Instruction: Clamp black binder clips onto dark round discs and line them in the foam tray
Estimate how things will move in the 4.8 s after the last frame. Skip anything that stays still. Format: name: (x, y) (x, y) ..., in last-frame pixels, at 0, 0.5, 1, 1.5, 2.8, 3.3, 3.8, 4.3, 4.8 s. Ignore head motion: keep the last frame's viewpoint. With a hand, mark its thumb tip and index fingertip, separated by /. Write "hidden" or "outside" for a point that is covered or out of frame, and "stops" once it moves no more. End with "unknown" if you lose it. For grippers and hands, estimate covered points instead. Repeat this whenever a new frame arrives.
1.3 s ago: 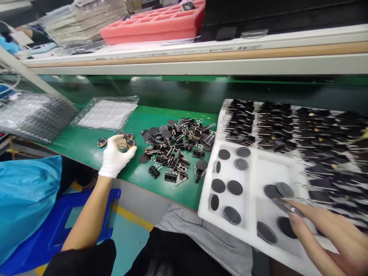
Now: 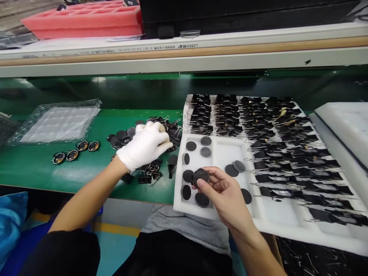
round black part with copper centre: (201, 179) (199, 197) (209, 185) (202, 190) (200, 191) (203, 188) (206, 193) (222, 168) (213, 168)
dark round disc: (201, 177) (200, 195) (210, 183) (203, 187) (200, 188) (203, 187) (206, 191) (222, 165) (213, 166)
black binder clip: hidden (192, 181) (185, 176) (191, 190) (209, 187) (214, 183) (220, 183) (240, 164) (230, 166)
black binder clip: hidden hidden hidden hidden (189, 171) (190, 167) (191, 171) (197, 172) (198, 171)
left hand: (172, 144)/(164, 146) (189, 189)/(170, 181) (175, 184)/(159, 185) (178, 196)/(166, 196) (186, 178)/(193, 151) (188, 175)/(174, 184) (189, 173)/(183, 191) (192, 181)/(169, 177) (195, 182)/(171, 178)
right hand: (197, 179)/(199, 173) (189, 198)/(191, 189) (202, 187)/(207, 180) (196, 195)/(200, 183) (194, 189)/(202, 179) (201, 191)/(207, 179) (209, 192)/(210, 181) (223, 166)/(229, 158) (212, 168)/(220, 162)

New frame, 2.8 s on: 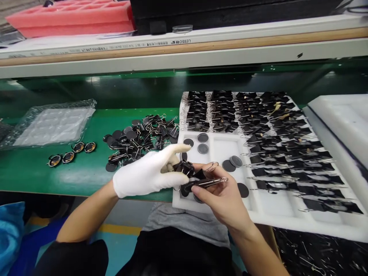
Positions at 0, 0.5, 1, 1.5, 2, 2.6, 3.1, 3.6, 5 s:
round black part with copper centre: (197, 186) (199, 184) (202, 187) (216, 163) (209, 164) (210, 188) (225, 193) (281, 200) (284, 205)
dark round disc: (197, 184) (199, 182) (202, 186) (216, 161) (209, 162) (211, 186) (226, 191) (282, 198) (285, 204)
black binder clip: (206, 182) (210, 178) (216, 178) (235, 159) (226, 161) (230, 196) (251, 196) hidden hidden
black binder clip: (186, 168) (187, 164) (188, 168) (194, 168) (195, 167) (198, 186) (224, 190) (271, 197) hidden
left hand: (183, 175)/(189, 148) (185, 172)/(172, 182) (186, 169)/(181, 188) (189, 177)/(166, 174) (192, 178)/(169, 176) (193, 168)/(190, 189) (204, 186)/(214, 168) (186, 173)/(200, 160) (151, 169)/(161, 155)
right hand: (191, 186)/(199, 175) (198, 186)/(204, 175) (205, 188)/(206, 176) (219, 161)/(225, 154) (209, 163)/(216, 158) (211, 191)/(223, 184) (244, 198)/(239, 186) (299, 203)/(286, 198) (248, 193)/(228, 184)

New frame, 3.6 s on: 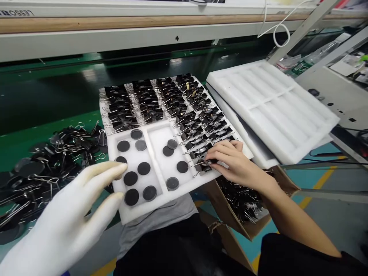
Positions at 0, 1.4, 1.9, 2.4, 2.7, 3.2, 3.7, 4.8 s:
round black part with copper centre: outside outside outside outside outside (121, 198) (149, 177) (140, 199)
dark round disc: hidden hidden hidden hidden (144, 180) (109, 203) (140, 178) (130, 202)
black binder clip: hidden (113, 204) (113, 204) (113, 204) (113, 204) (113, 204) (113, 204) (139, 187)
left hand: (113, 192)/(125, 169) (88, 201)/(90, 180) outside outside outside (122, 205)/(108, 194) (96, 190)/(93, 178) (109, 202)/(103, 191)
right hand: (213, 161)/(207, 162) (185, 171)/(171, 172) (160, 183)/(144, 182) (156, 185)/(135, 189) (144, 181)/(142, 176) (135, 208)/(93, 226) (139, 179)/(140, 171) (135, 207)/(124, 206)

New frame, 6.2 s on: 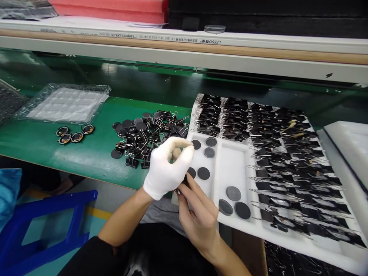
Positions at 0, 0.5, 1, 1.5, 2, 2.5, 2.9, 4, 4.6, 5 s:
round black part with copper centre: hidden (189, 178) (181, 177) (199, 185) (178, 191) (187, 191) (186, 189) (195, 184) (220, 180) (240, 185)
dark round disc: hidden (189, 176) (182, 176) (200, 183) (179, 188) (187, 189) (187, 187) (196, 183) (220, 179) (239, 183)
black binder clip: (185, 180) (178, 169) (174, 165) (197, 197) (180, 177) hidden hidden hidden (230, 184) (251, 190)
black binder clip: hidden hidden hidden (161, 175) (162, 174) (164, 173) (176, 178) (187, 172) (205, 175) (221, 178)
left hand: (189, 148)/(190, 148) (159, 124)/(161, 129) (151, 126)/(163, 129) (160, 174)/(157, 174) (157, 165)/(178, 159) (157, 138)/(171, 166) (170, 140)/(178, 168) (184, 133)/(187, 162) (205, 168)/(205, 167) (221, 181)/(221, 170)
right hand: (184, 193)/(175, 181) (186, 180)/(193, 177) (182, 178)/(187, 176) (201, 182)/(197, 179) (176, 192)/(176, 183) (179, 192)/(181, 182) (182, 188)/(185, 173) (183, 180)/(185, 171) (217, 191)/(250, 163) (232, 190)/(241, 178)

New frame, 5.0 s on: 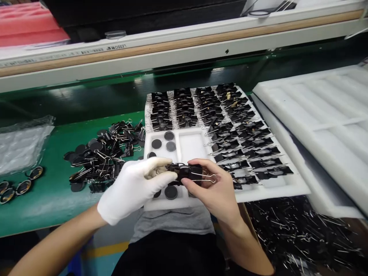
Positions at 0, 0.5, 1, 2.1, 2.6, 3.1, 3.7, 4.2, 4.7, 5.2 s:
round black part with copper centre: (183, 173) (191, 130) (188, 133) stops
dark round disc: (183, 172) (191, 129) (188, 133) stops
black binder clip: (195, 172) (199, 128) (196, 132) stops
black binder clip: (172, 172) (184, 129) hidden (182, 137) stops
round black part with copper centre: (36, 173) (36, 173) (36, 173) (36, 173) (36, 173) (56, 159) (133, 179) (148, 184) (157, 176) (152, 189)
dark round disc: hidden hidden hidden hidden (155, 191) (152, 190) (151, 180) (157, 180) (164, 173) (160, 186)
left hand: (171, 175)/(173, 164) (187, 133)/(181, 128) (185, 137)/(179, 133) (9, 189)/(17, 182) (58, 167)/(52, 165) (57, 162)/(59, 163) (131, 185)/(134, 187) (146, 194)/(144, 169) (131, 144)/(123, 150) (133, 163)/(125, 178)
right hand: (183, 179)/(188, 165) (184, 186)/(178, 179) (193, 191)/(182, 173) unknown

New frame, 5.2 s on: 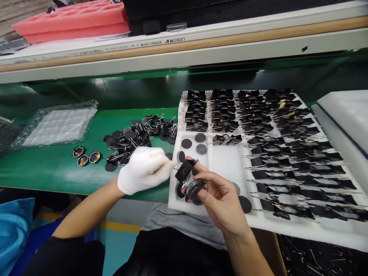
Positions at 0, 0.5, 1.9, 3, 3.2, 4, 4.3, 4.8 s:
round black part with copper centre: (195, 190) (190, 195) (215, 174) (203, 200) (202, 195) (206, 184) (223, 179) (243, 153)
dark round disc: (196, 188) (193, 194) (218, 171) (205, 196) (205, 191) (206, 183) (216, 177) (223, 154)
black binder clip: (185, 171) (186, 183) (216, 187) (200, 206) (205, 204) (219, 187) (231, 180) (236, 155)
black binder clip: hidden hidden hidden (190, 185) (189, 187) (192, 183) (202, 177) (211, 154)
left hand: (170, 157)/(159, 170) (186, 208)/(159, 187) (168, 126)/(156, 133) (180, 186)/(160, 188) (175, 183)/(155, 187) (196, 173)/(186, 188) (203, 173)/(199, 177) (217, 159)/(209, 150)
right hand: (196, 190)/(193, 180) (191, 195)/(189, 186) (216, 169)/(212, 168) (200, 195)/(197, 189) (201, 192)/(197, 183) (209, 200)/(226, 179) (227, 181)/(230, 169) (226, 188)/(280, 179)

